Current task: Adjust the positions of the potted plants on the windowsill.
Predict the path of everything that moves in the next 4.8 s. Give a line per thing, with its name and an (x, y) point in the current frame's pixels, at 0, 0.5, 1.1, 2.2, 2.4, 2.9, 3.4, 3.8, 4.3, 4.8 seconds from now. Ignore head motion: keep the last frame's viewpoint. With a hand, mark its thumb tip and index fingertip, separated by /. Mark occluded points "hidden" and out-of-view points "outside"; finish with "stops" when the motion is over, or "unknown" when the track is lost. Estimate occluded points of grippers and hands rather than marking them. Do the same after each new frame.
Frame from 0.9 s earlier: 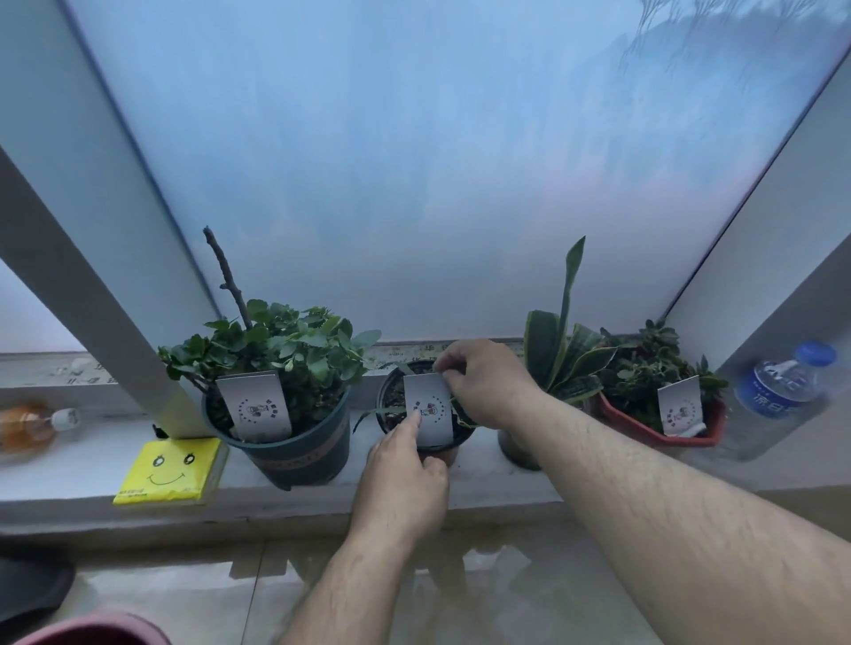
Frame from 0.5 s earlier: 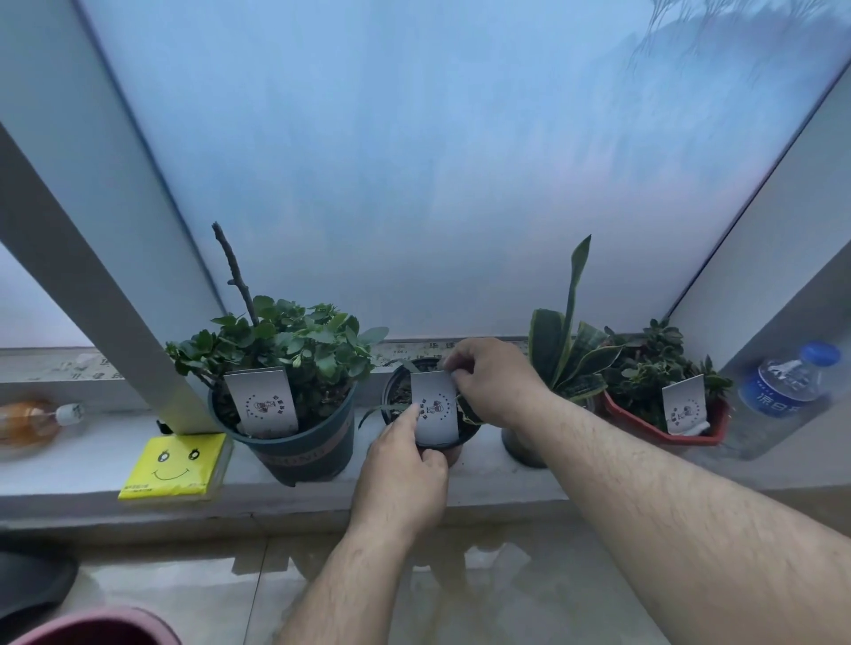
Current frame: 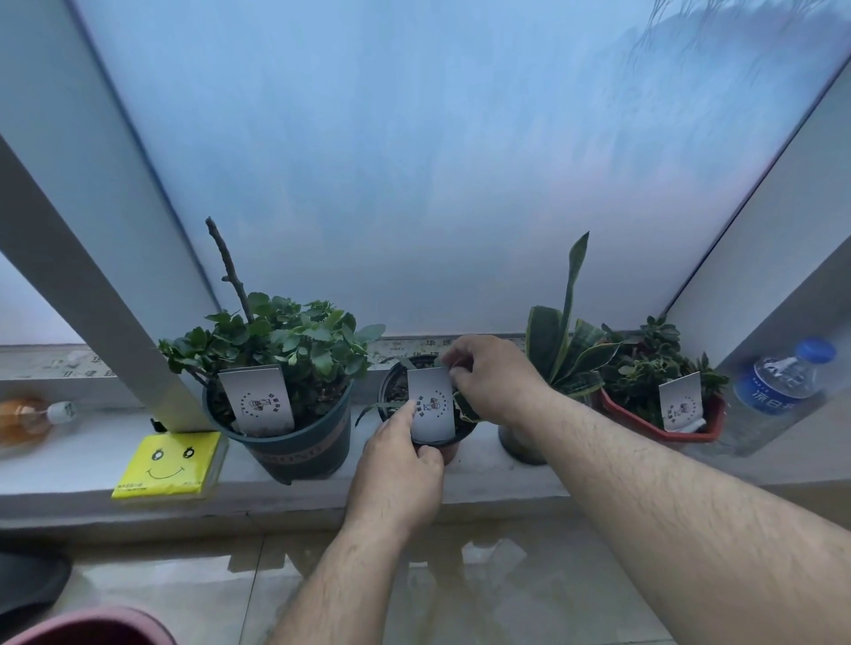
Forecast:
left hand: (421, 447)/(414, 396) (436, 412)/(420, 369) (540, 469)/(537, 422) (556, 472)/(545, 430) (553, 473)/(541, 429) (552, 475)/(542, 430) (556, 478)/(546, 433) (550, 462)/(544, 418) (678, 414)/(648, 374) (690, 428)/(696, 391)
right hand: (460, 365)/(445, 361) (596, 388)/(585, 374) (597, 399)/(587, 397) (594, 404)/(579, 416) (594, 407)/(578, 415) (595, 404)/(586, 410) (612, 426)/(595, 404) (657, 381)/(658, 375) (740, 395)/(714, 377) (729, 407)/(717, 395)

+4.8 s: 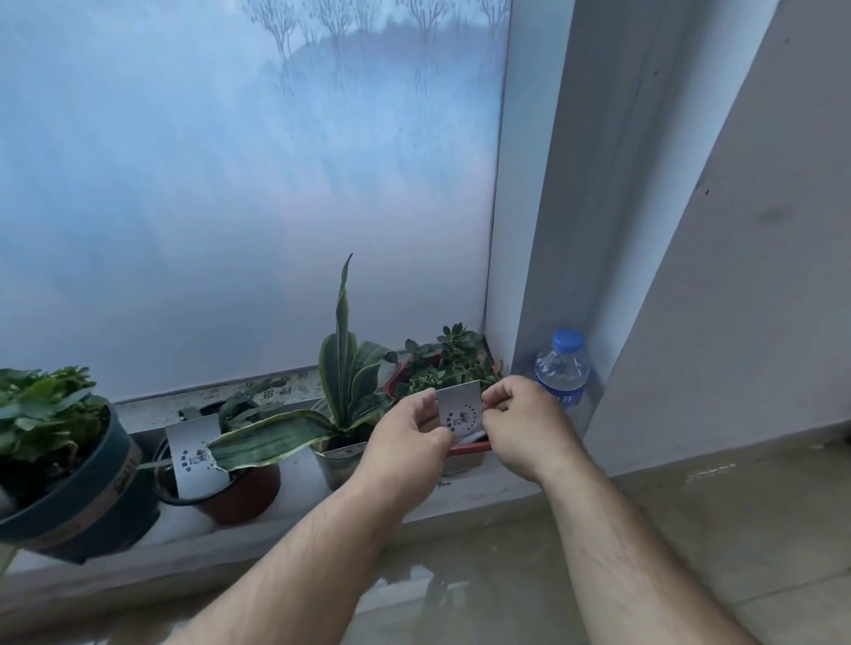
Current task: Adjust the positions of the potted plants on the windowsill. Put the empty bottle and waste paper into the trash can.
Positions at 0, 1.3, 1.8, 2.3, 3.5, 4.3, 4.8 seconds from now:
clear water bottle with blue cap and label: (561, 374) (549, 376) hidden hidden outside stops
left hand: (439, 443)/(455, 401) (437, 408)/(431, 361) unknown
right hand: (489, 412)/(478, 401) (549, 350)/(558, 321) unknown

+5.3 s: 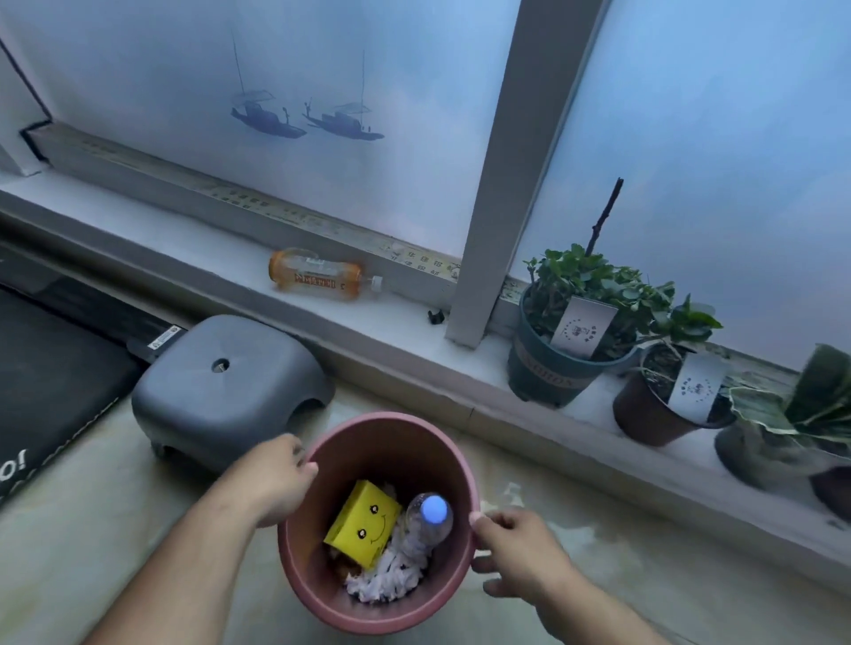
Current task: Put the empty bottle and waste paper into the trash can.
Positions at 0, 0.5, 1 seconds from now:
dark pink round trash can: (380, 521) (395, 492) (422, 431)
left hand: (315, 460)/(306, 457) (315, 457)/(323, 469) (347, 419)/(365, 405)
right hand: (471, 518)/(478, 539) (476, 504)/(464, 513) (503, 441)/(481, 444)

